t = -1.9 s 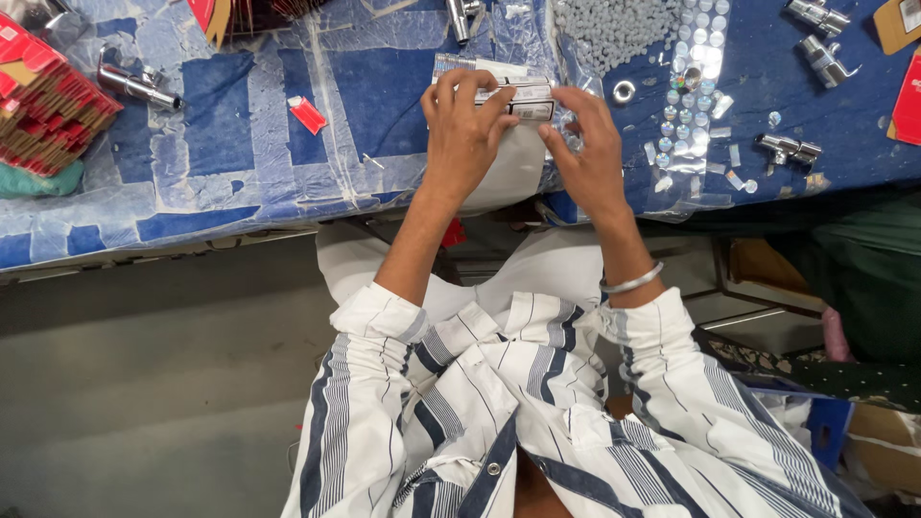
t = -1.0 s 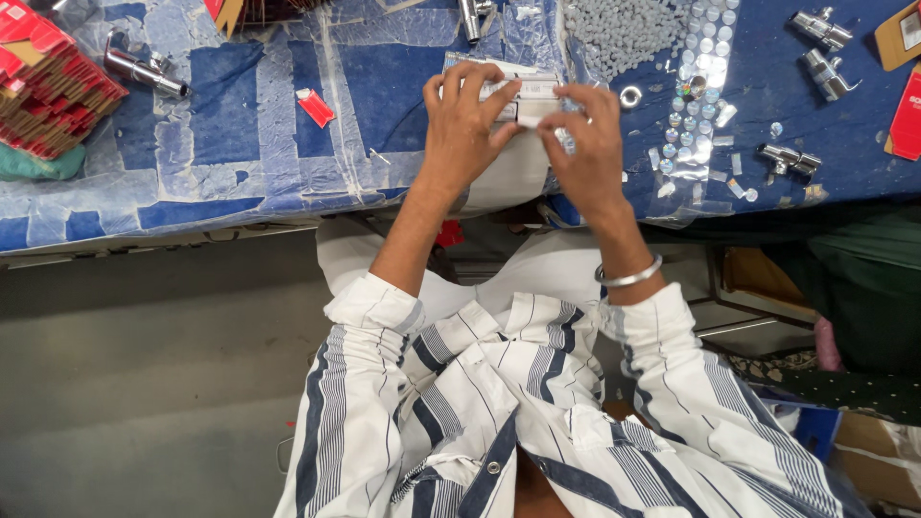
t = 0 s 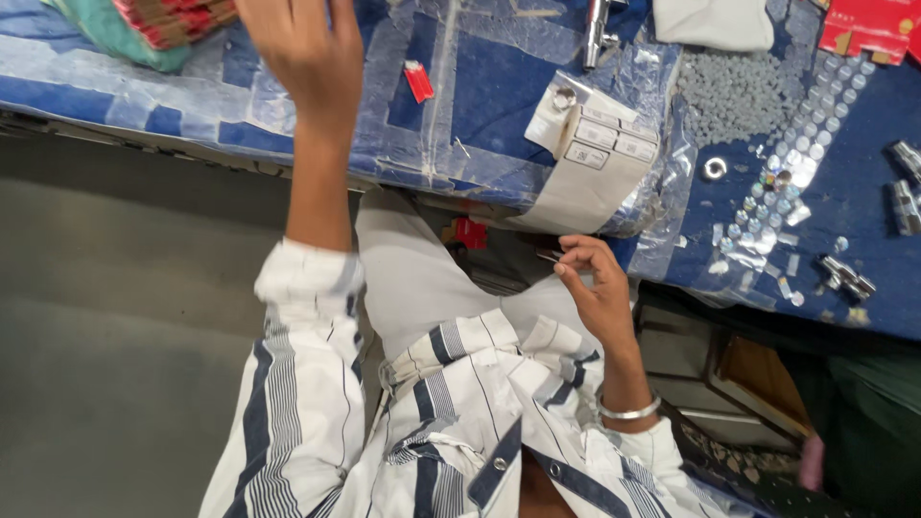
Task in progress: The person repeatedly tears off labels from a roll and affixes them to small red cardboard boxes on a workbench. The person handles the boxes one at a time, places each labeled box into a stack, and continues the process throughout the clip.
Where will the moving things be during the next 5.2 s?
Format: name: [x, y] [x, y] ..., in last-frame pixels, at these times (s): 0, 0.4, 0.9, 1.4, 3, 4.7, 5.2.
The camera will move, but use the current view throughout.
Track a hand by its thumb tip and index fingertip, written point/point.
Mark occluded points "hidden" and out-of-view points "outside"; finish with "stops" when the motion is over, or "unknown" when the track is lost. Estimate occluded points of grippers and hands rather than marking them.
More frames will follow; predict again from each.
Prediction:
flat red cardboard box: hidden [437, 98] [409, 84] [389, 81] [607, 103] [832, 14] [832, 14]
small white label: [551, 258] [521, 215] [480, 158] [469, 139] [644, 147] hidden hidden
left hand: outside [489, 176]/[486, 160] [474, 117]/[469, 109] [452, 103]/[446, 89] [448, 143]/[442, 135] unknown
right hand: [558, 267]/[563, 259] [555, 216]/[564, 211] [490, 159]/[495, 144] [476, 133]/[478, 130] [660, 144]/[655, 132] [519, 280]/[524, 264] [519, 275]/[526, 261]

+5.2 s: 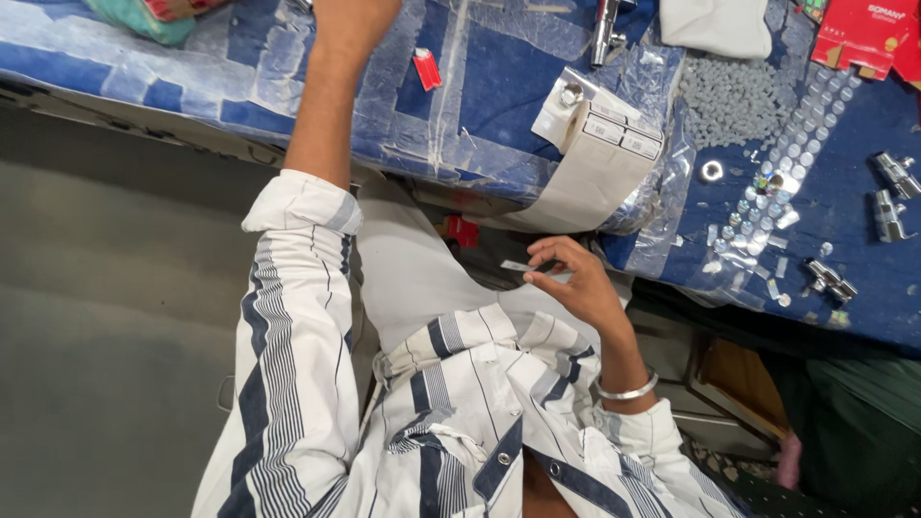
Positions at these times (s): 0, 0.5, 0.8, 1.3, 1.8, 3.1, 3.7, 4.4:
roll of white labels: [619, 137] [619, 137] [619, 137] [619, 137] [619, 137] [619, 137] [619, 137] [609, 157]
flat red cardboard box: hidden [294, 2] [508, 93] [492, 90] [495, 82] [479, 79] hidden hidden
small white label: [517, 266] [520, 272] [523, 262] [520, 264] [487, 159] [478, 137] hidden hidden
right hand: [527, 277]/[534, 263] [532, 282]/[538, 271] [535, 269]/[542, 262] [533, 269]/[540, 263] [499, 163]/[512, 156] [496, 141]/[517, 133] [702, 177]/[700, 163] [598, 177]/[616, 155]

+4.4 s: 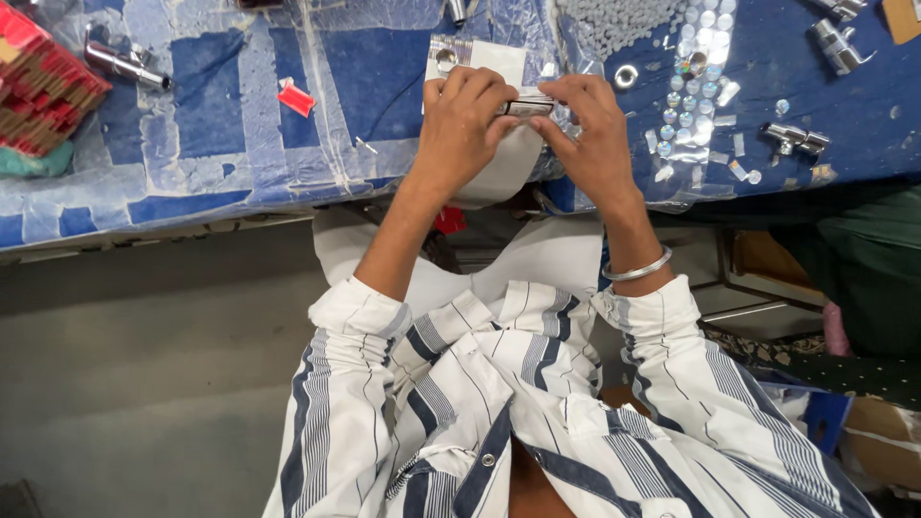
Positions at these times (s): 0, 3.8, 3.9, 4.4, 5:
flat red cardboard box: hidden hidden [153, 109] [318, 110] [313, 96]
small white label: hidden [496, 264] [492, 262] [483, 260] [356, 150]
right hand: [536, 120]/[544, 88] [501, 268]/[500, 257] [499, 265]/[497, 254] [487, 262]/[489, 253] [364, 158]/[366, 140]

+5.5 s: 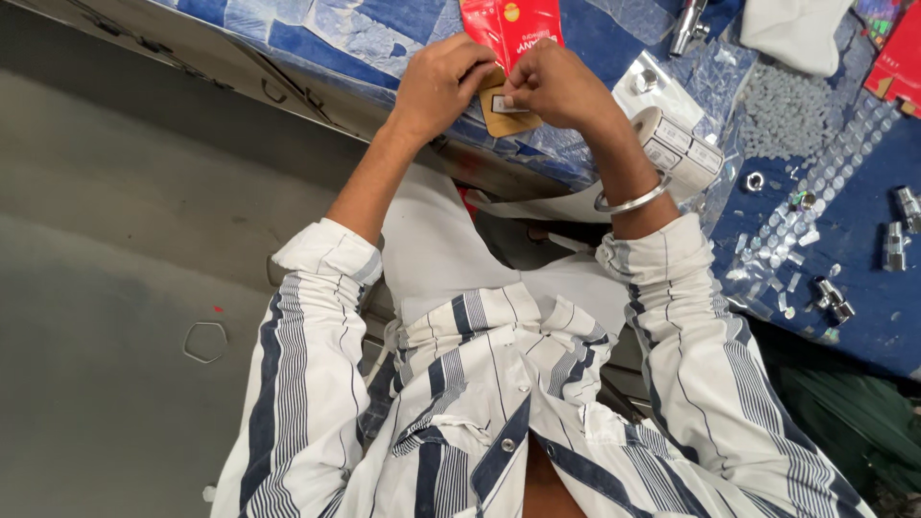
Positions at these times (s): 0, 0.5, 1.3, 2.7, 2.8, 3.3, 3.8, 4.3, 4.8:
roll of white labels: [681, 150] [681, 150] [681, 150] [653, 155] [642, 152] [664, 154] [660, 143] stops
flat red cardboard box: [511, 29] [514, 26] [512, 38] hidden hidden [889, 70] stops
flat red cardboard box: hidden hidden hidden hidden hidden hidden hidden [496, 36] [465, 26]
small white label: hidden hidden hidden [634, 155] [638, 159] [618, 186] [595, 219] [541, 131] [519, 124]
left hand: [490, 67]/[488, 58] [493, 65]/[488, 57] [499, 94]/[489, 69] [603, 173]/[633, 127] [614, 172]/[644, 136] [605, 158]/[638, 109] outside [505, 124]/[506, 74] [511, 94]/[500, 73]
right hand: [510, 98]/[514, 92] [509, 98]/[513, 89] [535, 75]/[552, 48] [645, 187]/[663, 175] [637, 176]/[660, 157] [624, 205]/[632, 199] [600, 229]/[607, 220] [550, 138]/[563, 131] [523, 127]/[538, 115]

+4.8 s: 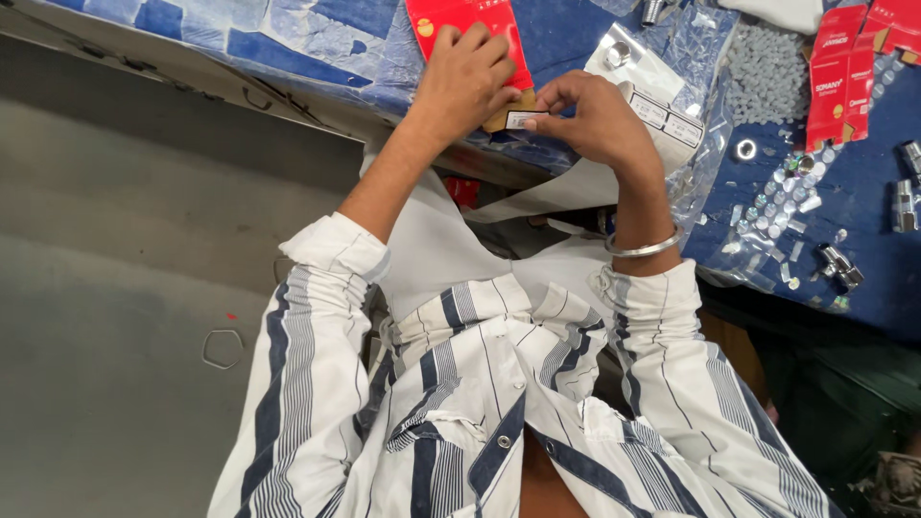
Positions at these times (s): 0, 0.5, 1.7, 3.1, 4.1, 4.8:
roll of white labels: [665, 127] [665, 127] [665, 127] [665, 148] [686, 131] [707, 126]
flat red cardboard box: [463, 26] [449, 26] [521, 46] hidden hidden outside
small white label: [524, 121] [502, 106] [512, 149] hidden hidden hidden
small white label: hidden hidden hidden hidden [673, 145] [634, 224]
left hand: [514, 91]/[502, 71] [505, 65]/[500, 39] [521, 121]/[513, 114] [607, 169]/[656, 124] [638, 154]/[651, 118] [648, 149]/[668, 80]
right hand: [529, 124]/[543, 110] [506, 111]/[525, 94] [524, 136]/[529, 118] [656, 182]/[700, 145] [672, 153]/[688, 145] [642, 232]/[655, 228]

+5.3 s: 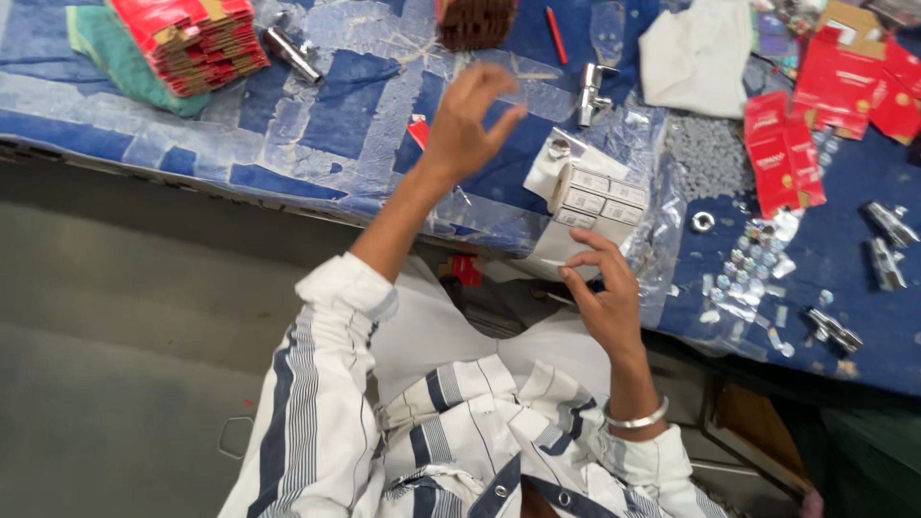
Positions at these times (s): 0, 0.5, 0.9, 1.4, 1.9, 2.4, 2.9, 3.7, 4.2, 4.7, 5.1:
banded bundle of flat red boxes: [476, 20] [468, 30] [464, 35] [369, 140] [319, 130] [346, 109] [310, 114] [373, 126] [382, 119] [345, 133] [335, 147]
small white label: [554, 265] [558, 285] [568, 283] [520, 225] [461, 72] [474, 82] [463, 98] [493, 137] [482, 154] [488, 142] [497, 130]
right hand: [563, 268]/[571, 263] [566, 293]/[572, 285] [574, 288]/[581, 280] [524, 228]/[534, 222] [465, 79]/[469, 76] [479, 89]/[482, 88] [472, 103]/[473, 101] [494, 144]/[500, 140] [483, 162]/[490, 161] [496, 149]/[500, 146] [506, 137]/[505, 131]

